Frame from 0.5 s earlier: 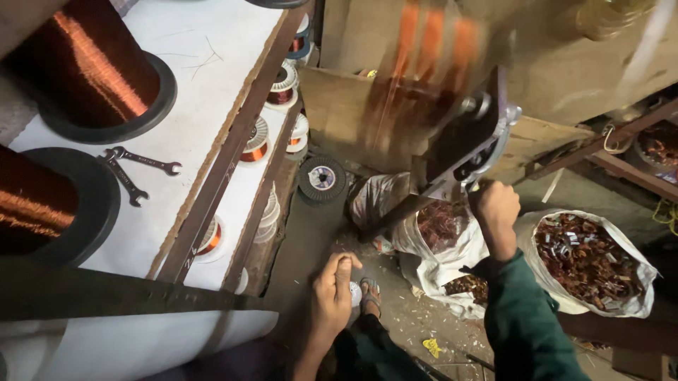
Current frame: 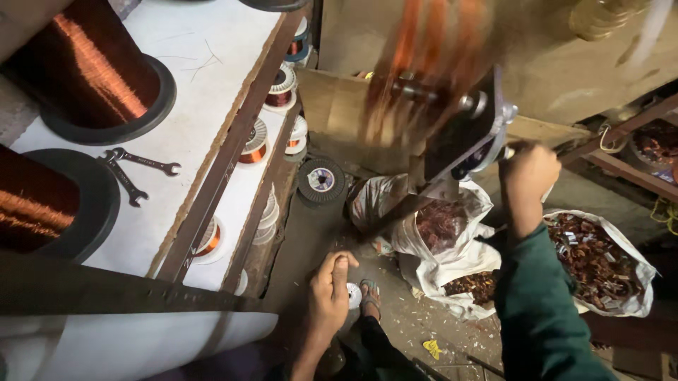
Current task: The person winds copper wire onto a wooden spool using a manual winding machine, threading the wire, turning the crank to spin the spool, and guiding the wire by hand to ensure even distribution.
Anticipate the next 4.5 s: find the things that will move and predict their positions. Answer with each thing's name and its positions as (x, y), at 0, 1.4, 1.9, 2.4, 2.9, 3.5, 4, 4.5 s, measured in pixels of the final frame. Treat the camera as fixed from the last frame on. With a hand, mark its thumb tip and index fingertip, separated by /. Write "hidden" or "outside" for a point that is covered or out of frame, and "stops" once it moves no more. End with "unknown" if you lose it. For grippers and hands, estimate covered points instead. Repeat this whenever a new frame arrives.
wooden winding frame with copper coils: (426, 79) (431, 86) (409, 92) (410, 96) (432, 82) (419, 92) (420, 80) (414, 76)
winding machine crank handle: (514, 155) (513, 145) (480, 171) (490, 196) (513, 146) (496, 158) (486, 173) (487, 179)
right hand: (512, 154)/(513, 145) (506, 143)/(510, 138) (472, 158)/(479, 163) (487, 195)/(488, 190) (515, 144)/(514, 141) (486, 144)/(492, 149) (473, 166)/(478, 168) (473, 182)/(484, 174)

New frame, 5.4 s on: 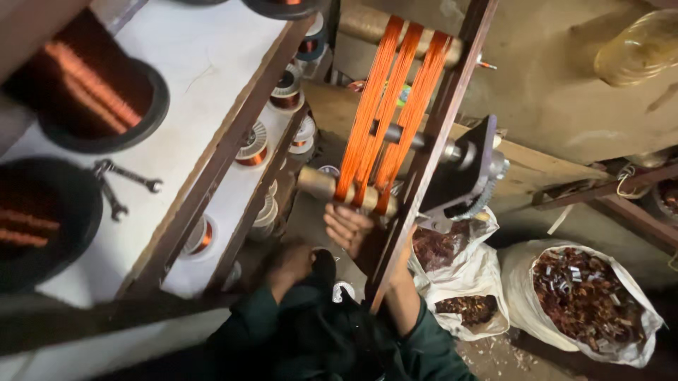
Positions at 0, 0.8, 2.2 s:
wooden winding frame with copper coils: (394, 122) (394, 137) (382, 88)
left hand: (312, 253)/(314, 250) (333, 136)/(339, 146) (174, 37)/(183, 31)
right hand: (403, 215)/(339, 209) (358, 234)/(344, 236) (320, 152)/(330, 153)

